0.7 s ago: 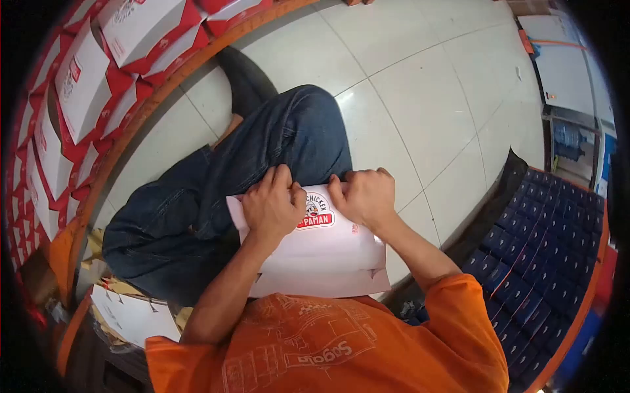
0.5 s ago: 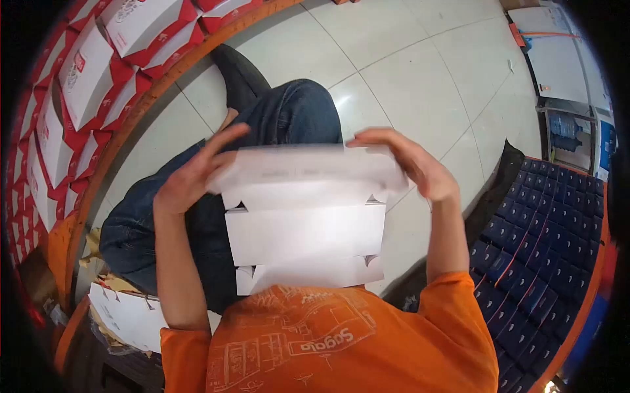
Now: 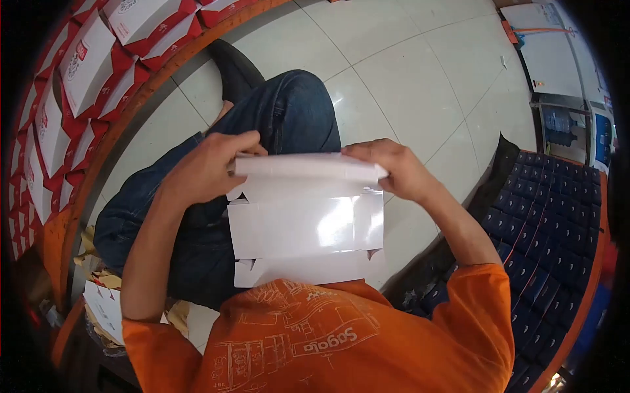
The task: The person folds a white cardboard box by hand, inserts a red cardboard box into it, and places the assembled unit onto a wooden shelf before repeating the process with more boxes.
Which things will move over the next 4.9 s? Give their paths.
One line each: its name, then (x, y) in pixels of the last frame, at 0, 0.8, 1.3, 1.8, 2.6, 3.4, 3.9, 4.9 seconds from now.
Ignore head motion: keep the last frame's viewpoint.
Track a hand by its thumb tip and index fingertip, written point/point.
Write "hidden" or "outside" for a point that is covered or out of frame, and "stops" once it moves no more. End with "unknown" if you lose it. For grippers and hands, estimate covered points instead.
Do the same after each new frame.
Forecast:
white cardboard box blank: (307, 216) (314, 230) (297, 209) (297, 219) (297, 226) (295, 182) (301, 184) (202, 185)
left hand: (246, 176)/(253, 151) (298, 208)/(287, 181) (267, 189)/(286, 153) (278, 199)/(284, 185) (278, 169)/(270, 177) (250, 125)/(237, 110) (200, 188)/(210, 181) (187, 217)/(174, 216)
right hand: (364, 176)/(349, 152) (364, 242)/(346, 191) (354, 205)/(349, 166) (312, 214)/(293, 164) (321, 171)/(338, 182) (342, 112)/(355, 100) (380, 185)/(370, 164) (248, 156)/(250, 156)

